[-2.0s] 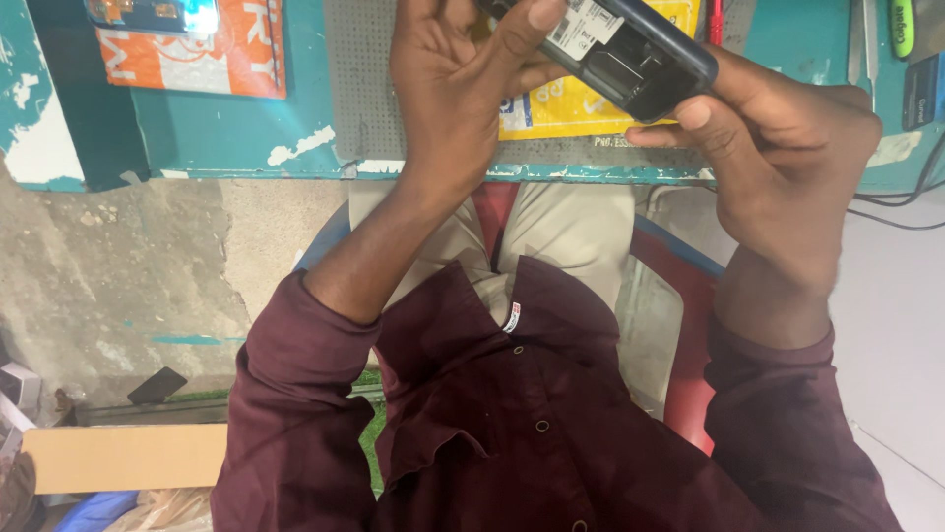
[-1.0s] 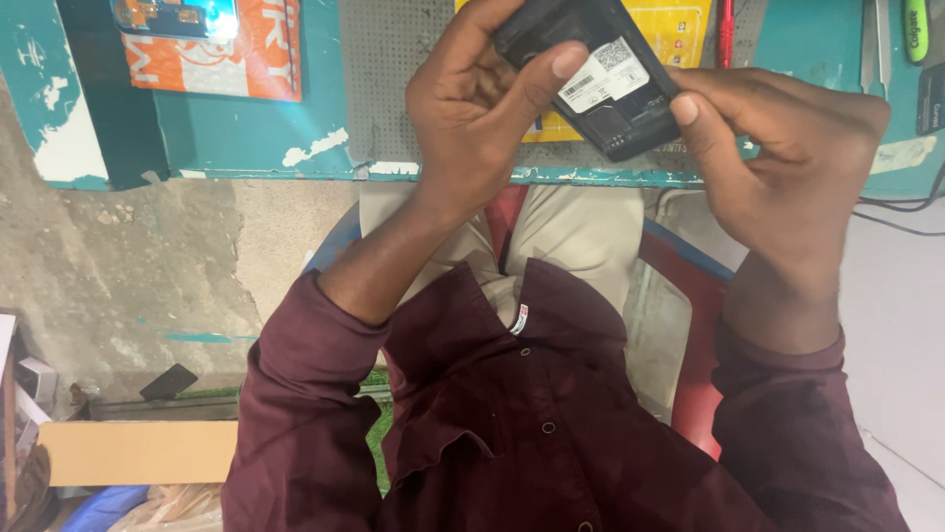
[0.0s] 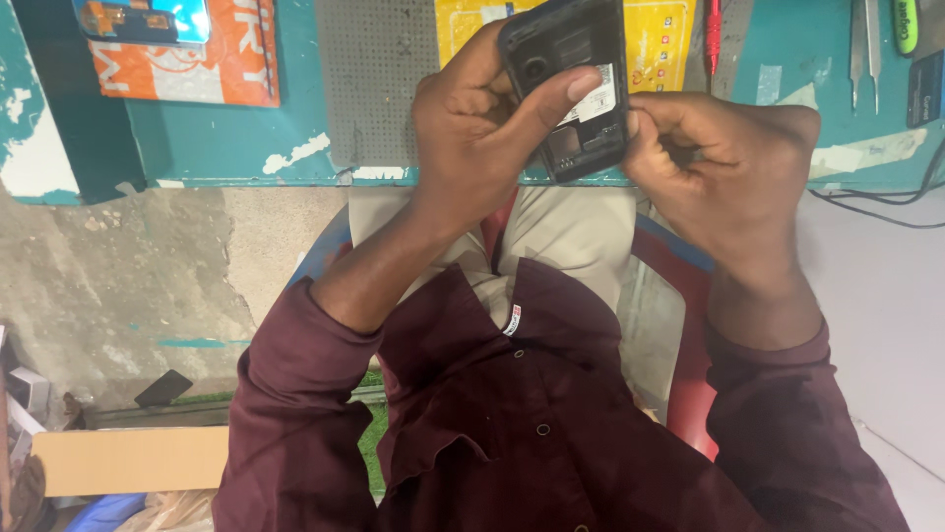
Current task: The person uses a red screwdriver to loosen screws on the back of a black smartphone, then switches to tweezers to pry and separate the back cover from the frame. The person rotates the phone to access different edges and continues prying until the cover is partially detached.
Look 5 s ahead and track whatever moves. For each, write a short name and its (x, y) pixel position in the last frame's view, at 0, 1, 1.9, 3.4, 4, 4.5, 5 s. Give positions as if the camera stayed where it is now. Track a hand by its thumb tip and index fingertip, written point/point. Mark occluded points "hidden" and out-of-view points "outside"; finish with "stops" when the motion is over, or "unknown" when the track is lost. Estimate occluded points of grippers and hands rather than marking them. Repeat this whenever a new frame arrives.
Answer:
black smartphone: (569, 89) (562, 102) (545, 93) (530, 170) (500, 147) (481, 124) (525, 143)
metal tweezers: (865, 47) (865, 47) (865, 47) (865, 47) (865, 47) (856, 142) (848, 216)
left hand: (581, 83)/(573, 48) (569, 113)/(566, 71) (525, 62)/(531, 52) (551, 190)/(525, 148) (535, 213)/(493, 95) (520, 217)/(457, 71) (570, 226)/(520, 85)
right hand: (631, 114)/(631, 106) (616, 120)/(638, 144) (659, 143)/(655, 121) (661, 148)/(683, 112) (640, 132)/(653, 91) (818, 66)/(842, 56) (861, 79)/(851, 74)

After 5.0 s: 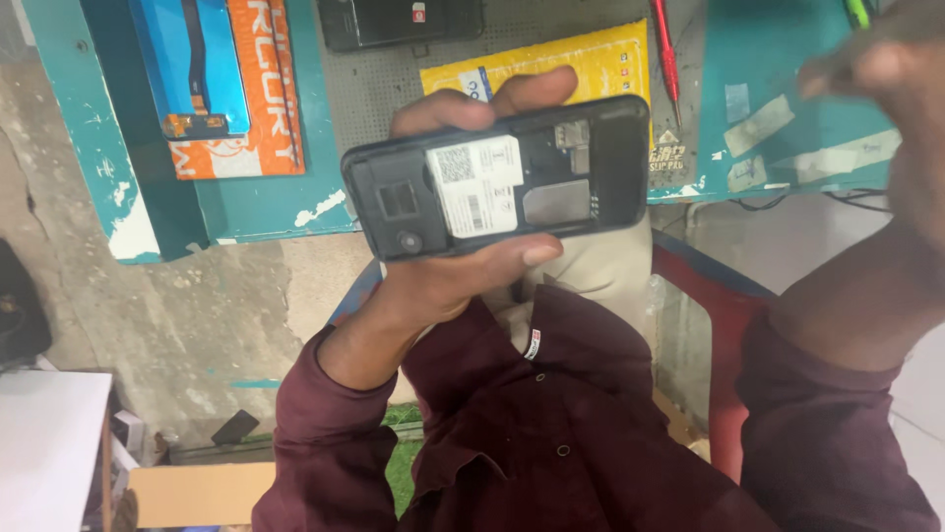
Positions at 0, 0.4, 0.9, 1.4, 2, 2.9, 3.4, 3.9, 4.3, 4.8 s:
black smartphone: (499, 177) (517, 217) (527, 219) (538, 203) (521, 179) (545, 192) (528, 174) (541, 182) (529, 173) (503, 151)
metal tweezers: (851, 209) (858, 263) (856, 311) (837, 303) (793, 215) (822, 213) (864, 263) (818, 265) (751, 254) (745, 376)
left hand: (553, 246)/(485, 130) (577, 277)/(523, 168) (588, 278)/(530, 175) (571, 214)/(554, 165) (545, 177)/(522, 105) (578, 193)/(563, 118) (572, 192)/(555, 127) (578, 194)/(559, 139) (552, 192)/(531, 150) (515, 173)/(519, 156)
right hand: (861, 79)/(852, 75) outside/(818, 292) (917, 338)/(784, 284) (740, 296)/(734, 248) (731, 202)/(770, 208) (792, 230)/(793, 214) (834, 273)/(823, 269) (746, 212)/(742, 193) (651, 240)/(651, 204) (678, 248)/(708, 270)

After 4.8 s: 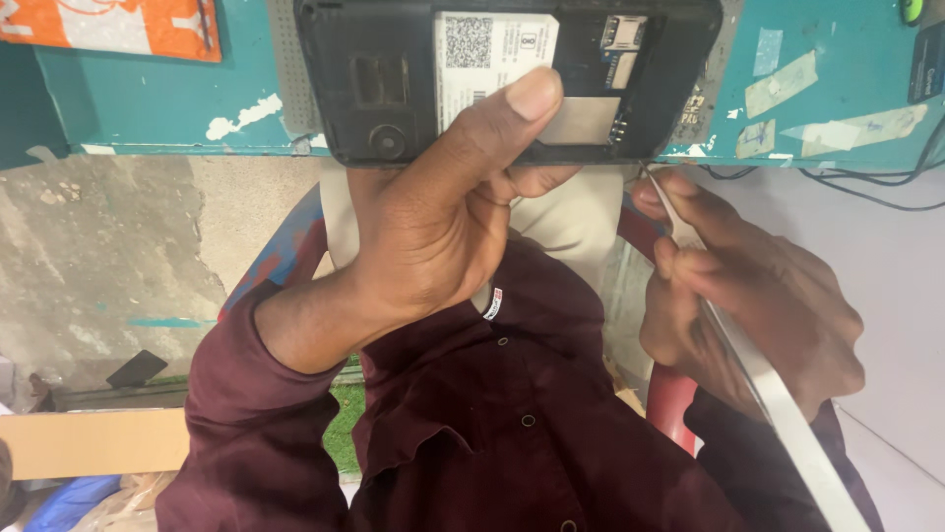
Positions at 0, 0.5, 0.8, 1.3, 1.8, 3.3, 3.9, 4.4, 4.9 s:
black smartphone: (505, 77) (515, 76) (491, 51) (548, 79) (559, 133) (531, 141) (542, 149) (552, 170) (546, 179)
metal tweezers: (756, 369) (834, 293) (891, 162) (877, 173) (881, 198) (741, 252) (743, 278) (804, 239) (814, 210)
left hand: (516, 108)/(524, 87) (537, 121)/(542, 85) (531, 100)/(512, 29) (585, 149)/(542, 30) (572, 141)/(561, 96) (565, 132)/(512, 121) (555, 176)/(542, 121) (553, 190)/(562, 132) (527, 203)/(563, 154)
right hand: (675, 217)/(716, 248) (714, 250)/(779, 223) (773, 173)/(855, 121) (772, 177)/(833, 156) (837, 207)/(900, 172) (695, 163)/(750, 162) (684, 165)/(768, 181) (733, 168)/(710, 178) (729, 177)/(707, 182)

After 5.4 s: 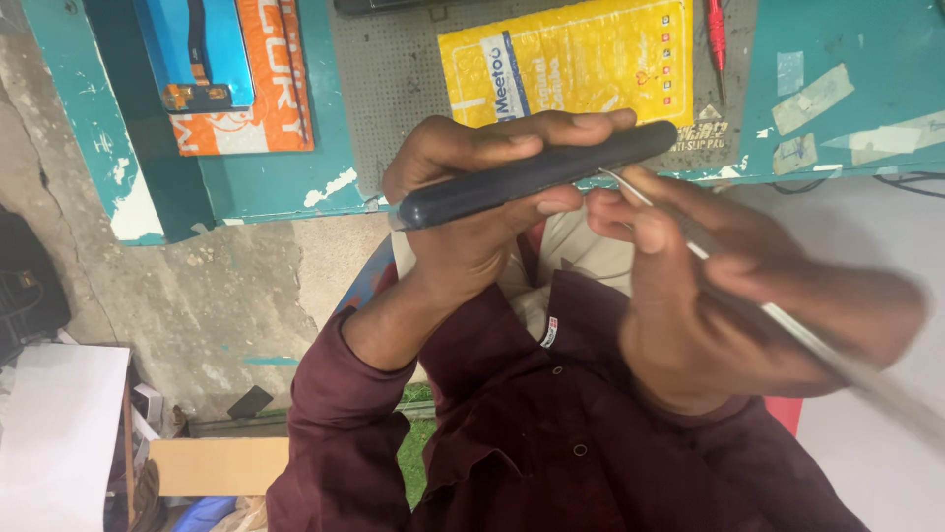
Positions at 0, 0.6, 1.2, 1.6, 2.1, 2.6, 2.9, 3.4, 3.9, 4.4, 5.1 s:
black smartphone: (537, 174) (522, 178) (486, 189) (468, 155) (483, 137) (505, 161) (511, 175) (513, 178) (520, 197) (518, 182) (516, 175)
metal tweezers: (771, 310) (808, 191) (784, 203) (767, 262) (772, 309) (739, 309) (731, 302) (723, 304) (769, 308) (778, 280) (756, 288)
left hand: (553, 207)/(533, 164) (552, 203)/(526, 149) (533, 243)/(517, 157) (512, 186)/(500, 130) (488, 139)/(510, 104) (515, 164)/(501, 135) (539, 167)/(502, 152) (544, 174)/(504, 155) (560, 192)/(513, 167) (555, 172)/(513, 155) (555, 167)/(515, 130)
right hand: (665, 194)/(718, 183) (692, 153)/(774, 149) (635, 165)/(710, 165) (633, 199)/(709, 188) (664, 228)/(747, 230) (655, 216)/(708, 220) (662, 215)/(710, 219) (654, 214)/(700, 227) (648, 197)/(749, 205) (685, 180)/(753, 194) (663, 181)/(734, 182)

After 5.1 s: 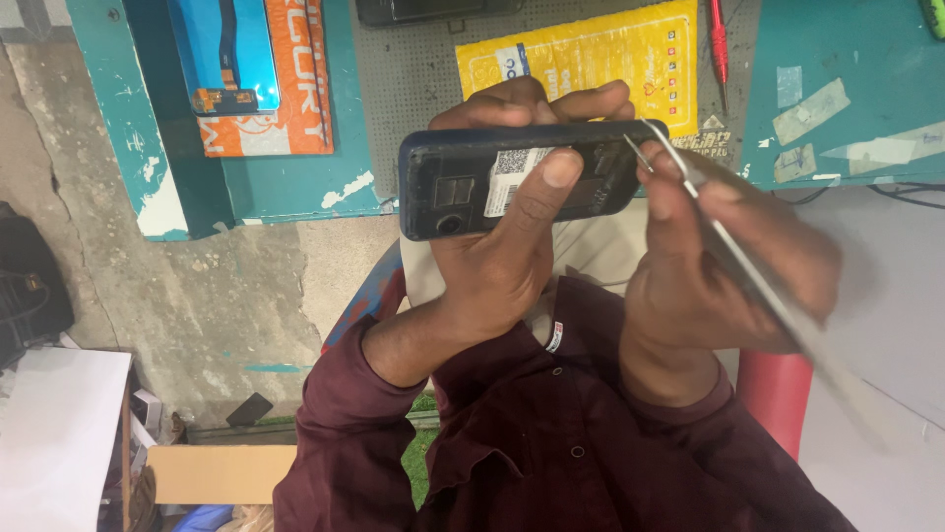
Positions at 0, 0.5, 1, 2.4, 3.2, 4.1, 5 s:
black smartphone: (529, 177) (526, 161) (526, 156) (541, 172) (515, 136) (518, 129) (515, 116)
metal tweezers: (760, 287) (727, 269) (739, 263) (759, 255) (787, 215) (796, 191) (862, 14)
left hand: (566, 169)/(529, 134) (544, 150)/(521, 124) (543, 150)/(520, 110) (582, 174)/(546, 126) (537, 150)/(524, 104) (542, 131)/(525, 97) (543, 128)/(545, 111)
right hand: (670, 184)/(738, 186) (653, 173)/(701, 181) (658, 164)/(705, 177) (680, 144)/(719, 158) (670, 135)/(723, 137) (678, 117)/(722, 121) (841, 68)/(878, 48)

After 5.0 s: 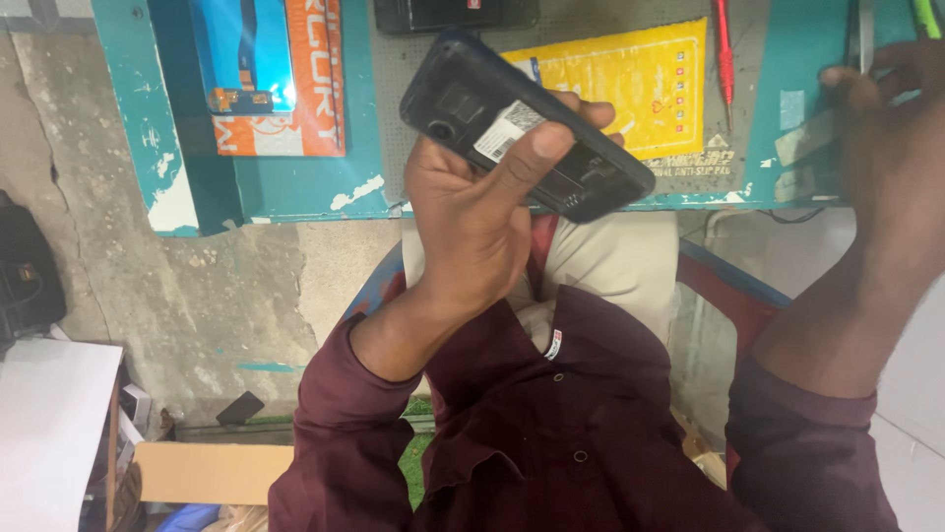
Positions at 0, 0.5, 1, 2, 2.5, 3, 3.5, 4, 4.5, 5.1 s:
black smartphone: (526, 127) (576, 166) (582, 171) (588, 174) (610, 179) (698, 192) (710, 206) (720, 203) (719, 196) (716, 172)
metal tweezers: (861, 41) (821, 83) stops
left hand: (553, 140)/(555, 124) (622, 190)/(604, 150) (631, 194)/(602, 153) (622, 206)/(625, 175) (643, 213)/(632, 170) (660, 237)/(663, 138) (626, 237)/(656, 153) (616, 251)/(648, 154) (621, 256)/(641, 163) (612, 223)/(640, 140)
right hand: (839, 92)/(875, 75) (698, 210)/(708, 172) (663, 209)/(672, 186) (655, 218)/(685, 209) (682, 219)/(695, 201) (742, 174)/(751, 133) (754, 196)/(787, 153) (754, 211)/(784, 148) (726, 214)/(786, 144) (731, 191)/(797, 134)

